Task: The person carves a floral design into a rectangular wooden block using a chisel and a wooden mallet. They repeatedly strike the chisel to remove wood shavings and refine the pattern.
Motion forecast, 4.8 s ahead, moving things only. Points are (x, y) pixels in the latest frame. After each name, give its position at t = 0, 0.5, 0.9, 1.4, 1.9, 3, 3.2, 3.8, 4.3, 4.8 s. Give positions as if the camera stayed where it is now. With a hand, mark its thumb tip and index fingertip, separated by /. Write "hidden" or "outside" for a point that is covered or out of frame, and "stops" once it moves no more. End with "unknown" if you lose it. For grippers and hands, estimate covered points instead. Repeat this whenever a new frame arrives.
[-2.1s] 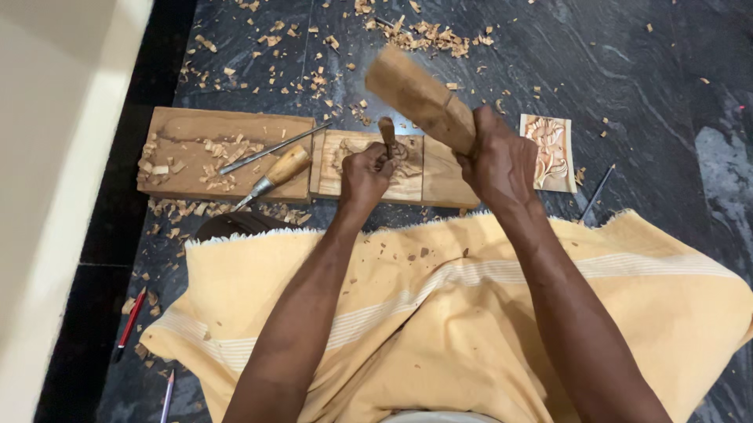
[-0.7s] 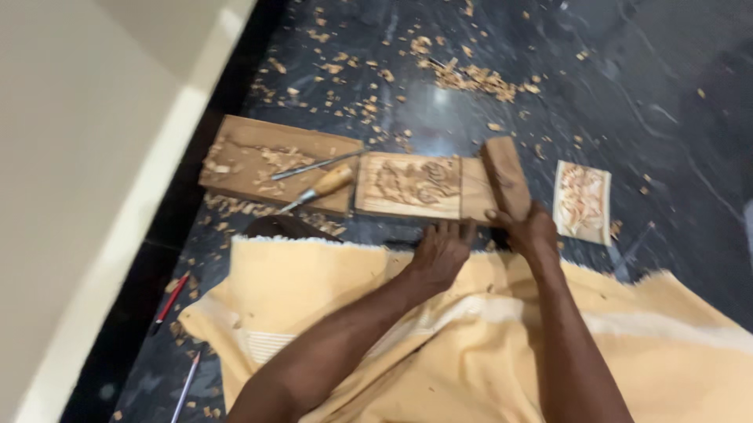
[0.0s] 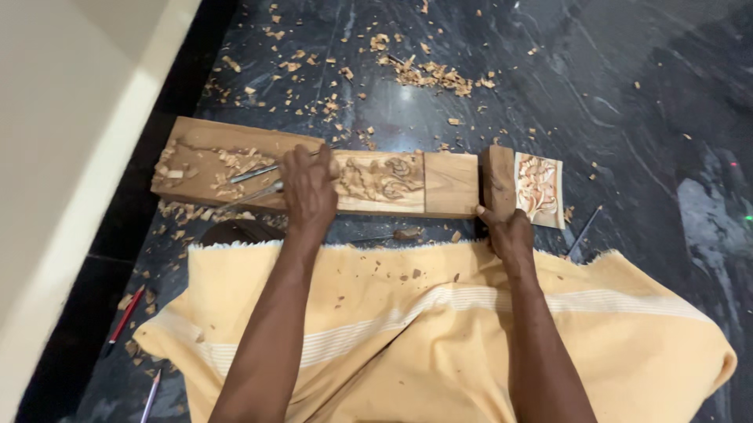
wooden block mallet: (499, 192) (485, 185) stops
large flat chisel with orange wooden handle: (277, 188) (461, 198) (487, 209) (472, 207) (468, 200) (466, 196) (469, 199) (470, 205) (467, 199) (463, 203)
left hand: (318, 169)/(326, 143) (494, 218)/(509, 186) (507, 237)/(539, 192) (519, 230)/(526, 191) (520, 214)/(525, 164) (511, 210)/(515, 184) (512, 210)/(527, 181) (514, 220)/(525, 203) (507, 210)/(513, 193) (504, 216)/(516, 203)
right hand: (478, 211)/(498, 224) (542, 232)/(565, 225) (564, 243)/(580, 237) (555, 246)/(572, 240) (551, 248)/(568, 241) (698, 185)/(674, 179) (631, 142)/(567, 143) (687, 184)/(609, 161) (644, 152)/(621, 138) (564, 144)/(500, 156)

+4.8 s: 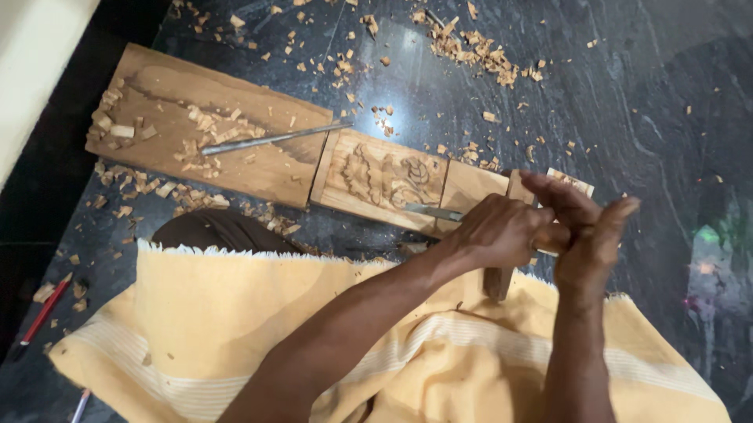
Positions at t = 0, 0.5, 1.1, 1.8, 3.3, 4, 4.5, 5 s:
large flat chisel with orange wooden handle: (491, 223) (483, 227) (492, 259) (480, 239) (457, 248) (443, 252) (471, 256) (484, 237)
left hand: (527, 243)/(545, 231) (516, 254)/(532, 237) (514, 299)/(535, 277) (510, 266)/(523, 246) (489, 287)/(498, 270) (470, 287)/(473, 279) (502, 291)/(517, 280) (535, 269)/(538, 249)
right hand: (661, 203)/(551, 180) (712, 250)/(595, 198) (723, 328)/(619, 258) outside/(656, 276) (614, 337)/(563, 242) (549, 364)/(528, 250) (587, 362)/(564, 267) (454, 183)/(491, 156)

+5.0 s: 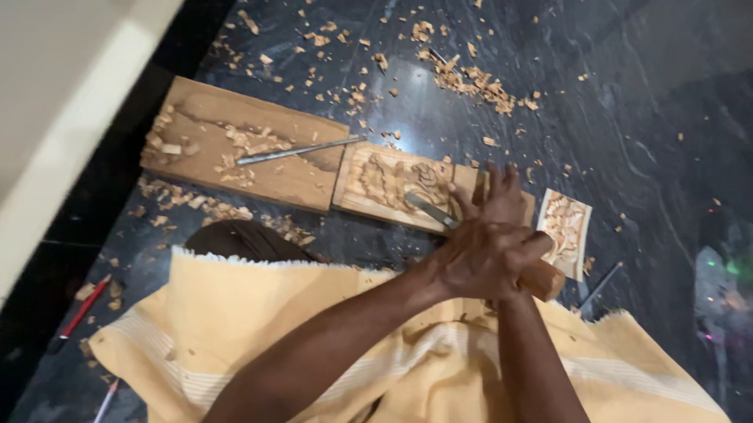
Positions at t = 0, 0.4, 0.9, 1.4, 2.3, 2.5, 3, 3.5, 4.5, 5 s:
large flat chisel with orange wooden handle: (485, 241) (342, 126) (228, 127) (448, 173) (505, 258) (501, 263) (492, 264) (509, 264) (476, 264) (476, 275)
left hand: (534, 270)/(535, 250) (390, 122)/(415, 106) (284, 158)/(275, 135) (509, 170)/(516, 162) (553, 289)/(547, 267) (542, 306)/(543, 278) (529, 303)/(537, 298) (550, 285)/(556, 270) (506, 303)/(508, 291) (504, 309)/(516, 303)
right hand: (457, 196)/(490, 170) (440, 203)/(473, 181) (433, 199)/(465, 178) (502, 202)/(503, 181) (638, 313)/(639, 301) (750, 353)/(704, 308) (634, 282)/(588, 237) (741, 344)/(659, 285) (592, 296)/(547, 226) (727, 378)/(652, 269)

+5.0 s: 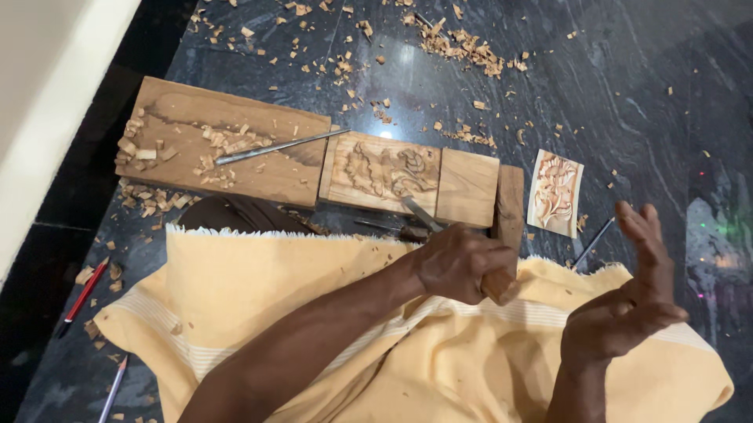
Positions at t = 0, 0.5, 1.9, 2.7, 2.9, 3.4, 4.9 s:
large flat chisel with orange wooden handle: (459, 247) (458, 238) (457, 233) (473, 216) (474, 211) (472, 208) (494, 200)
left hand: (487, 278)/(498, 270) (487, 271)/(493, 257) (493, 259)/(491, 248) (512, 235)/(515, 217) (513, 222)/(518, 206) (514, 216)/(516, 201) (547, 223)/(538, 196)
right hand: (683, 319)/(619, 225) (654, 313)/(604, 227) (573, 288)/(590, 193) (679, 223)/(641, 143) (677, 186)/(603, 120) (577, 186)/(553, 128) (571, 233)/(576, 223)

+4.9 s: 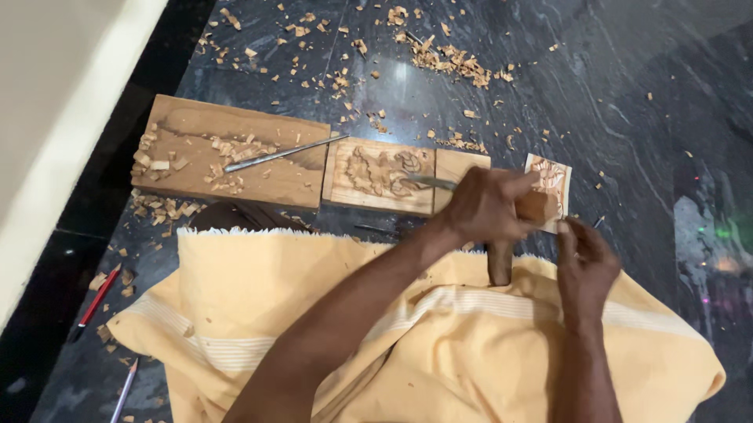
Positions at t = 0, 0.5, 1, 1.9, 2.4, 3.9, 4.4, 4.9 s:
wooden block mallet: (500, 253) (500, 253) (500, 253) (500, 253) (500, 253) (533, 206) (591, 97) (531, 86)
large flat chisel with orange wooden handle: (482, 195) (476, 214) (461, 215) (454, 218) (453, 222) (399, 117) (440, 131) (424, 122)
left hand: (534, 215)/(524, 189) (528, 239)/(513, 218) (505, 241)/(493, 225) (496, 243)/(489, 226) (500, 249)/(489, 235) (421, 82)/(415, 89) (457, 128)/(455, 117) (450, 116)/(444, 111)
right hand: (559, 226)/(564, 217) (573, 230)/(572, 225) (543, 222)/(542, 155) (652, 267)/(606, 182) (565, 225)/(544, 171) (512, 235)/(526, 220) (543, 163)/(612, 106) (530, 149)/(569, 74)

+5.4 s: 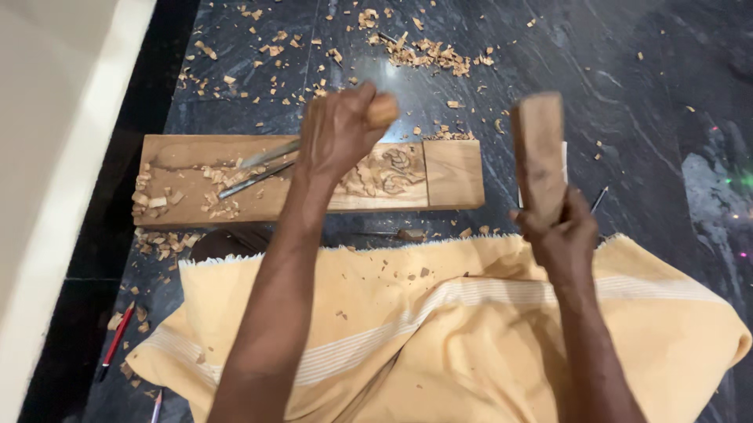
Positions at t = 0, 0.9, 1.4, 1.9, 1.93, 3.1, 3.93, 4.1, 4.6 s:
wooden block mallet: (540, 165) (560, 181) (551, 186) (551, 186) (551, 186) (545, 185) (525, 129) (498, 66) (399, 44)
large flat chisel with orange wooden handle: (320, 136) (243, 167) stops
small dark carving chisel: (398, 235) (380, 177) (368, 140) (365, 145) (366, 144) (364, 151) (372, 146) stops
left hand: (384, 116)/(377, 95) (408, 224)/(418, 213) (377, 132)/(372, 77) (381, 160)/(378, 156) (379, 158)/(377, 155) (382, 165)/(380, 156) (390, 164)/(387, 160) stops
right hand: (514, 212)/(539, 193) (528, 214)/(548, 198) (523, 219)/(543, 200) (522, 220)/(538, 205) (522, 220)/(539, 205) (519, 219)/(536, 202) (503, 187)/(547, 140) (478, 128)/(528, 63) (436, 102)/(448, 29)

